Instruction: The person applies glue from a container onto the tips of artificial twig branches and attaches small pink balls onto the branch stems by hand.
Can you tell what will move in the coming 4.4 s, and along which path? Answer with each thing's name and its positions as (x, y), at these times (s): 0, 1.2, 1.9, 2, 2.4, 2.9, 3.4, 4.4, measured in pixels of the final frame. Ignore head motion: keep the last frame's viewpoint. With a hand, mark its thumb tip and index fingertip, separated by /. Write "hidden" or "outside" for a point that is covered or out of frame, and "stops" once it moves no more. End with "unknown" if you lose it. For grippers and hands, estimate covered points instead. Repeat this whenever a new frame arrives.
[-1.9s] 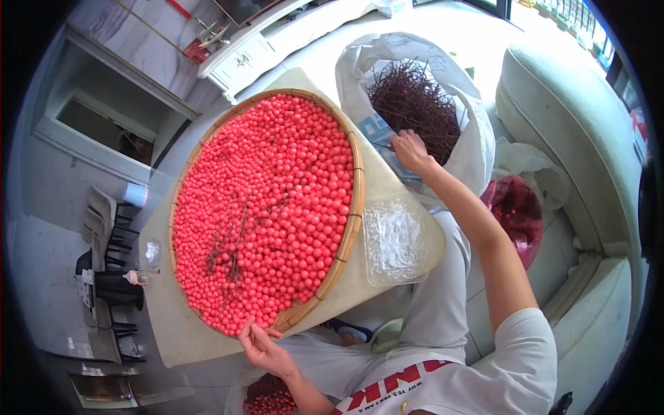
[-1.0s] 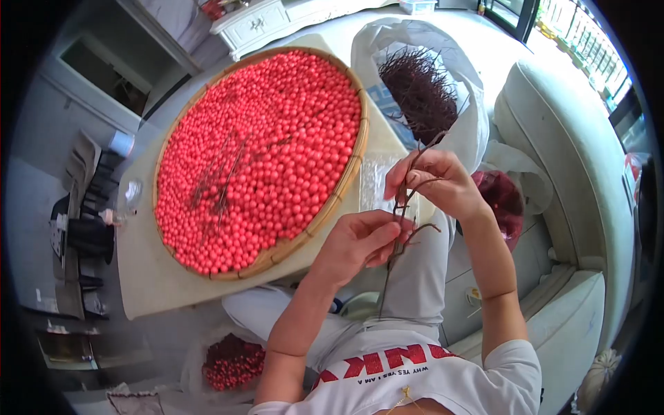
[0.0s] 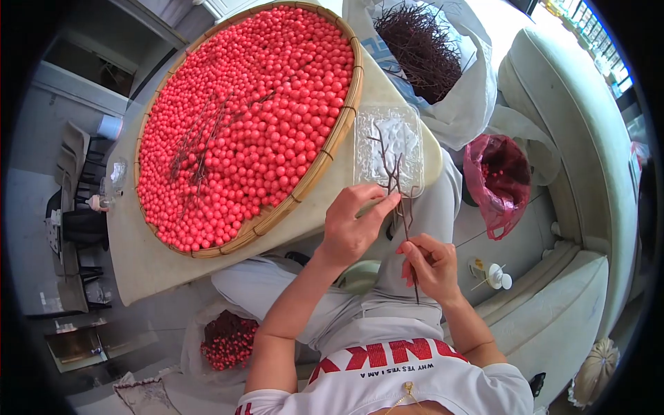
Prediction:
brown artificial twig: (399, 202) (410, 178) (412, 170) (412, 170) (410, 171) (412, 178) (403, 188) (397, 182)
left hand: (382, 201)/(386, 191) (395, 174)/(404, 163) (387, 166)/(403, 152) (382, 163)/(402, 149) (377, 173)/(398, 157) (384, 182)/(405, 165) (375, 190)/(390, 174) (364, 202)/(372, 190)
right hand: (407, 246)/(404, 255) (410, 209)/(409, 219) (414, 198)/(417, 211) (414, 193)/(418, 206) (416, 196)/(421, 207) (416, 207)/(418, 216) (409, 214)/(410, 228) (406, 206)/(407, 221)

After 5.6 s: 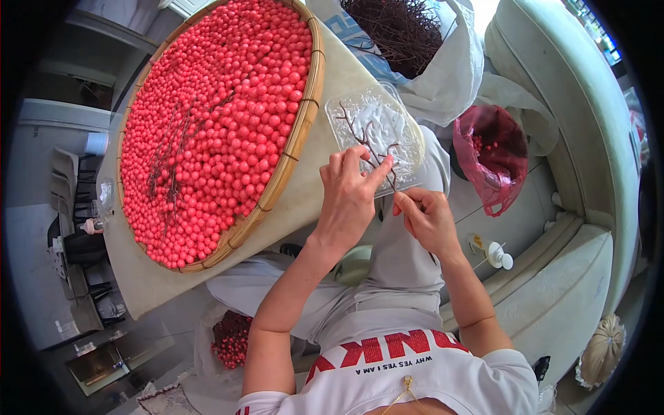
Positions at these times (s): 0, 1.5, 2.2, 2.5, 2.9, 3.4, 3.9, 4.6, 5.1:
brown artificial twig: (384, 171) (395, 184) (398, 181) (401, 185) (358, 187) (197, 213) (181, 251) (187, 245) (191, 248)
small pink ball: hidden hidden hidden hidden hidden hidden (219, 222) (189, 250) (196, 258)
left hand: (369, 182)/(389, 162) (377, 186)/(387, 166) (377, 181)/(385, 165) (377, 183)/(391, 162) (334, 195)/(346, 176) (210, 253)/(202, 243) (185, 261)/(186, 251) (192, 255)/(193, 249) (195, 255)/(196, 249)

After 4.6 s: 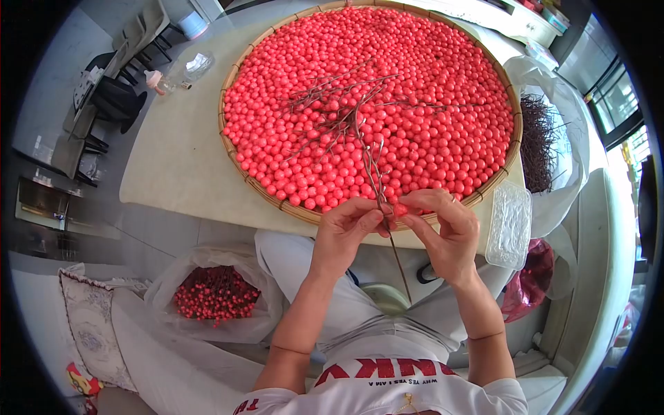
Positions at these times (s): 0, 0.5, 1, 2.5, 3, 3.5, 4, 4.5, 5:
brown artificial twig: (381, 199) (385, 206) (400, 208) (378, 205) (391, 211) (391, 215) (352, 204) (360, 207) (376, 216)
small pink ball: (400, 210) (398, 222) (412, 220) (373, 222) (387, 232) (387, 236) (356, 219) (381, 216) (395, 227)
small pink ball: hidden hidden hidden (392, 201) (393, 209) (389, 214) hidden hidden hidden
left hand: (378, 213)/(384, 208) (386, 216)/(390, 211) (401, 222)/(404, 217) (366, 215)/(366, 206) (381, 223)/(381, 213) (380, 227)/(380, 216) (351, 210)/(347, 194) (376, 211)/(376, 201) (393, 218)/(394, 207)
right hand: (405, 222)/(405, 203) (404, 231)/(405, 216) (412, 230)/(418, 213) (396, 211)/(395, 195) (399, 220)/(396, 205) (397, 224)/(394, 209) (421, 200)/(419, 192) (409, 214)/(411, 202) (409, 225)/(414, 206)

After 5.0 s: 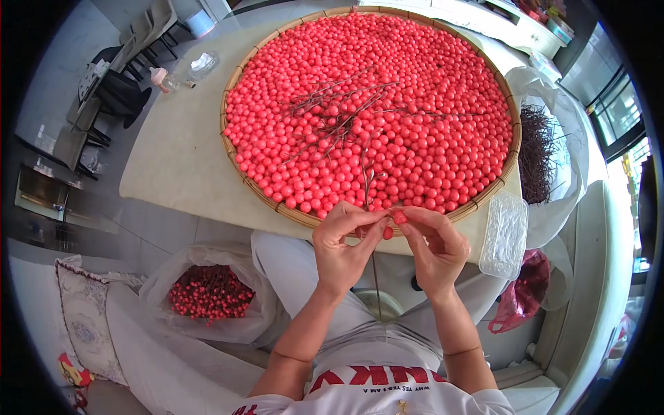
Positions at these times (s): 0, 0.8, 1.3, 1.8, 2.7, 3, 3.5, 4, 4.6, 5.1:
brown artificial twig: (369, 221) (381, 221) (379, 217) (371, 217) (347, 212) (339, 224) (356, 231) (368, 229) (375, 221) (376, 229)
small pink ball: (387, 232) (397, 234) (394, 231) (382, 241) (375, 253) (355, 260) (368, 271) (393, 255) (404, 260) (412, 252)
small pink ball: hidden hidden (389, 214) (378, 219) (364, 232) (346, 236) (363, 246) (378, 234) (383, 239) (385, 240)
small pink ball: (399, 217) (402, 220) hidden hidden (367, 251) (336, 253) (354, 264) (386, 254) (390, 257) (395, 259)
small pink ball: hidden hidden hidden hidden hidden (404, 194) (369, 197) (393, 214) (389, 228) (389, 225)
left hand: (386, 224)/(387, 213) (391, 226)/(397, 212) (369, 221)/(357, 199) (362, 215)/(364, 196) (354, 219)/(350, 209) (340, 222)/(344, 215) (357, 227)/(362, 221) (359, 219)/(360, 210) (368, 223)/(370, 212) (373, 224)/(374, 214)
right hand: (402, 231)/(406, 213) (402, 233)/(408, 217) (399, 238)/(402, 228) (385, 248)/(386, 241) (410, 202)/(407, 187) (402, 191)/(402, 176) (380, 210)/(377, 190) (395, 227)/(395, 204) (394, 239)/(391, 221) (397, 238)/(393, 221)

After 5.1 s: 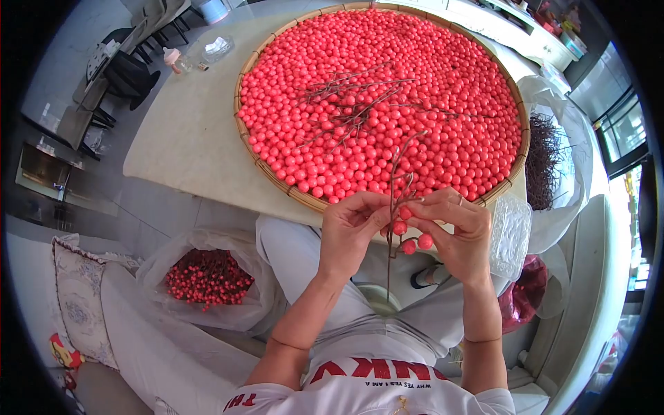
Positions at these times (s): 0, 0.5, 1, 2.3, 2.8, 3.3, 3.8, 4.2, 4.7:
brown artificial twig: (391, 216) (340, 207) (360, 215) (383, 216) (379, 212) (382, 221) (384, 216) (389, 216) (396, 220)
small pink ball: (425, 241) (358, 242) (366, 259) (400, 262) (417, 243) (420, 261) (420, 252) (419, 254) (422, 258)
small pink ball: (399, 227) (349, 221) (364, 235) (393, 238) (394, 231) (398, 244) (398, 237) (397, 238) (402, 243)
small pink ball: (409, 247) (345, 236) (350, 250) (400, 256) (403, 244) (407, 258) (406, 251) (403, 250) (408, 253)
small pink ball: (406, 212) (349, 206) (365, 220) (391, 224) (389, 221) (392, 234) (395, 226) (396, 227) (400, 233)
small pink ball: hidden (403, 194) (393, 208) (401, 209) (386, 208) (390, 219) (390, 210) hidden hidden
small pink ball: hidden hidden hidden hidden (398, 180) (388, 199) (407, 200) (410, 204) (413, 212)
left hand: (388, 210)/(390, 201) (345, 206)/(345, 197) (365, 216)/(368, 210) (377, 207)/(387, 197) (376, 213)/(378, 205) (375, 224)/(383, 213) (383, 214)/(388, 209) (386, 213)/(388, 212) (393, 219)/(397, 216)
right hand: (412, 225)/(410, 208) (409, 191)/(408, 183) (400, 216)/(398, 204) (412, 211)/(406, 200) (408, 183)/(402, 171) (396, 210)/(392, 196) (411, 210)/(408, 192) (411, 214)/(408, 191) (416, 222)/(412, 203)

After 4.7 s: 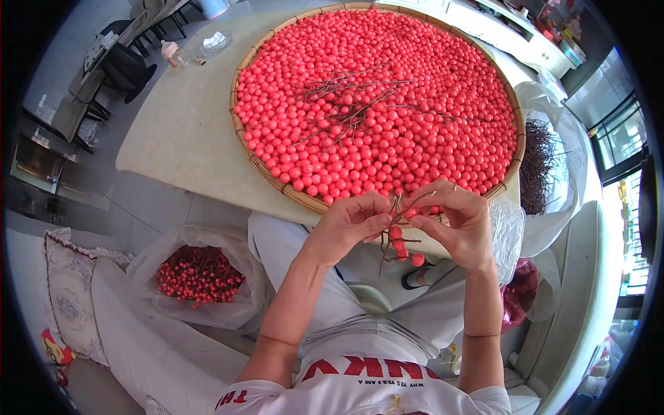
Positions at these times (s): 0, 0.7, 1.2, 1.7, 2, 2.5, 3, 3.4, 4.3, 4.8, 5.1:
brown artificial twig: (391, 221) (382, 222) (375, 219) (387, 223) (387, 217) (391, 211) (401, 209) (403, 213) (407, 219) (407, 211) (403, 207)
small pink ball: (417, 259) (415, 253) (410, 252) (401, 260) (405, 258) (415, 246) (427, 240) (422, 248) (432, 248) (434, 222) (428, 214)
small pink ball: (397, 244) (395, 239) (394, 234) (391, 244) (393, 240) (399, 228) (411, 225) (413, 231) (417, 235) hidden hidden
small pink ball: (403, 254) (403, 249) (402, 242) (392, 250) (395, 247) (401, 241) (413, 238) (416, 245) (422, 249) hidden hidden
small pink ball: (395, 233) (391, 230) (388, 228) (390, 236) (393, 231) (398, 223) (409, 219) (409, 223) (415, 226) hidden hidden
small pink ball: hidden hidden (384, 217) (400, 226) hidden hidden hidden hidden hidden hidden hidden
small pink ball: (410, 213) (392, 213) (386, 207) (399, 220) (403, 216) (407, 196) hidden hidden hidden hidden hidden
small pink ball: hidden hidden (404, 189) (405, 199) (404, 198) (423, 183) (416, 194) (415, 199) (417, 208) (410, 188) (401, 185)
left hand: (389, 220)/(392, 216) (376, 221)/(383, 213) (370, 215)/(375, 204) (389, 217)/(393, 210) (388, 211)/(397, 206) (392, 200)/(398, 198) (394, 203)/(397, 193) (405, 208)/(403, 204) (407, 216)/(408, 212) (398, 201)/(398, 201) (391, 198)/(392, 196)
right hand: (412, 223)/(409, 204) (414, 202)/(411, 193) (406, 188)/(407, 181) (410, 204)/(405, 190) (410, 202)/(404, 190) (422, 195)/(418, 183) (421, 203)/(420, 193) (420, 205)/(420, 195) (425, 213)/(423, 203) (441, 196)/(437, 189) (438, 186)/(436, 179)

